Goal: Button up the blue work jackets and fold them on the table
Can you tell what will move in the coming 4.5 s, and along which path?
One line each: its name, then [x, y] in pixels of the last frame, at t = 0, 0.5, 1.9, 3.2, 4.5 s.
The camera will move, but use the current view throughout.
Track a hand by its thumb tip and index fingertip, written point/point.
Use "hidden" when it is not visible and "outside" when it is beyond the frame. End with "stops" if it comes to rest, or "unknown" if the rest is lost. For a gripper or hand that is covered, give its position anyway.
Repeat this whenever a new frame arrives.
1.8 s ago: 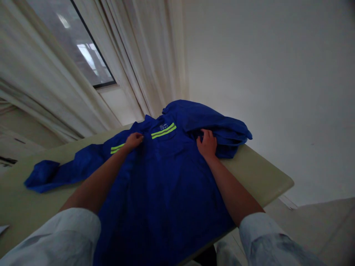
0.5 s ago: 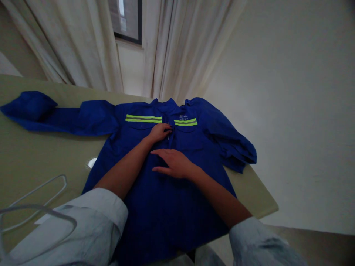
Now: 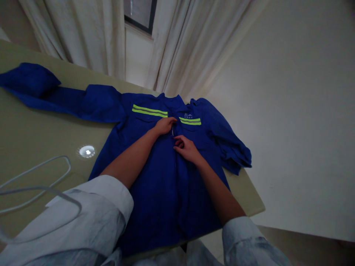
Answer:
blue work jacket with yellow reflective stripes: [166, 166] [167, 165] [166, 163] [166, 159] [166, 155]
left hand: [172, 122]/[177, 121] [176, 127]/[178, 123] [172, 125]/[177, 123] [179, 129]/[179, 124] [183, 130]/[181, 126]
right hand: [174, 148]/[173, 140] [174, 177]/[170, 166] [174, 149]/[171, 143] [170, 150]/[173, 149] [172, 154]/[174, 158]

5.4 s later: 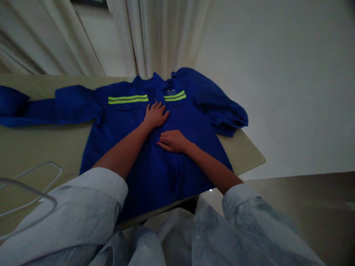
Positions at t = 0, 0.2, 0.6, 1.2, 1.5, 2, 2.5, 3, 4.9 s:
blue work jacket with yellow reflective stripes: [156, 142] [159, 143] [160, 151] [154, 159] [153, 159] [157, 157] [153, 157] [152, 155] [162, 147]
left hand: [168, 112]/[166, 106] [164, 111]/[165, 110] [172, 130]/[173, 121] [178, 215]/[188, 189] [180, 221]/[190, 193] [182, 203]/[190, 186] [184, 202]/[191, 180] [184, 207]/[187, 175] unknown
right hand: [157, 145]/[163, 146] [162, 170]/[168, 170] [175, 218]/[179, 207] [160, 160]/[161, 152] [164, 162]/[163, 156] [169, 155]/[170, 154] [164, 153]/[167, 151] [161, 158]/[168, 155] [155, 131]/[146, 120]

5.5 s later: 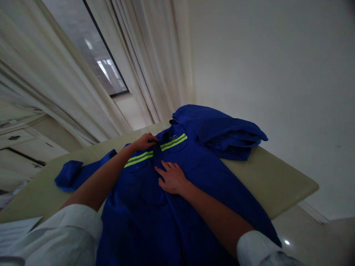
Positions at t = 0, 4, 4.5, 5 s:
blue work jacket with yellow reflective stripes: [169, 194] [165, 209] [166, 204] [168, 202]
left hand: [156, 143]/[156, 142] [109, 163]/[126, 164] [119, 162]/[117, 158] [113, 162]/[110, 160]
right hand: [158, 179]/[155, 168] [144, 197]/[137, 183] [190, 160]/[191, 151] [202, 153]/[201, 148]

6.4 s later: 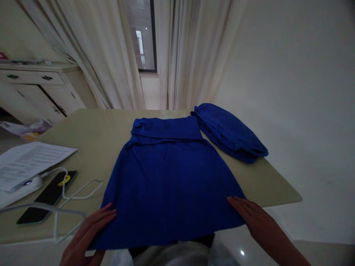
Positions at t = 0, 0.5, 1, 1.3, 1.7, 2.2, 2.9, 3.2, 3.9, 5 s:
blue work jacket with yellow reflective stripes: [169, 177] [175, 166] [168, 151] [169, 153] [193, 165] [269, 123] [228, 126] [227, 125] [229, 127] [175, 139]
stack of folded blue work jackets: [229, 132] [229, 132] [229, 132] [229, 132] [229, 132] [229, 132] [229, 132] [229, 132] [219, 140] [170, 158]
left hand: [101, 245]/[109, 216] [112, 178]/[114, 159] unknown
right hand: [251, 216]/[231, 199] [267, 143]/[275, 119] [201, 135]/[207, 132] [200, 137]/[205, 135] [259, 148]/[258, 131] [255, 81]/[268, 66] [219, 128]/[229, 122] [223, 136]/[228, 133] [219, 142]/[221, 136] unknown

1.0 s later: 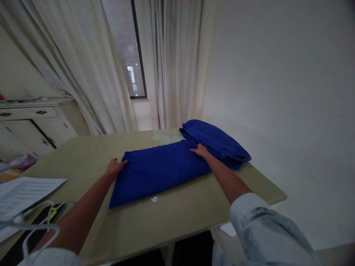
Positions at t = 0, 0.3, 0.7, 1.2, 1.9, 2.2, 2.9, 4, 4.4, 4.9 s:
blue work jacket with yellow reflective stripes: [161, 168] [161, 169] [182, 177] [239, 131] [213, 137] [212, 137] [213, 138] [165, 155] [148, 150] [120, 140]
stack of folded blue work jackets: [216, 142] [216, 142] [216, 142] [216, 142] [216, 142] [216, 142] [204, 150] [160, 172] [147, 161] [115, 150]
right hand: [189, 149]/[195, 145] [188, 150]/[193, 148] [234, 153]/[232, 138] [223, 100]/[229, 89] [205, 140]/[213, 133] [210, 146]/[214, 143] [207, 152]/[208, 147] unknown

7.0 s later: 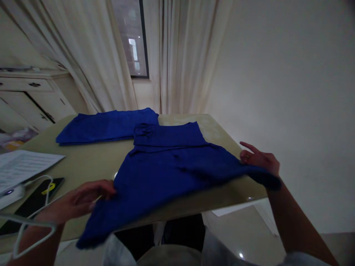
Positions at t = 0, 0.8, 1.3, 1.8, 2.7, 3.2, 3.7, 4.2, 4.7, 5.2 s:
blue work jacket with yellow reflective stripes: [169, 166] [176, 177] [182, 177] [174, 178] [173, 174] [172, 170] [172, 174] [176, 177] [177, 178] [176, 175]
left hand: [101, 193]/[116, 181] [162, 156]/[161, 160] [173, 145]/[172, 146] [113, 135]/[111, 124] [155, 133]/[150, 126] [158, 130]/[160, 122] [156, 143]/[156, 136] [168, 153]/[169, 146] [176, 153]/[173, 146] [184, 154]/[179, 144]
right hand: [256, 145]/[237, 143] [178, 131]/[176, 133] [230, 137]/[240, 132] [199, 139]/[199, 134] [185, 145]/[185, 141] [170, 160]/[171, 147] [183, 144]/[182, 138] [181, 160]/[180, 153] [180, 167]/[177, 163] [180, 170]/[174, 168]

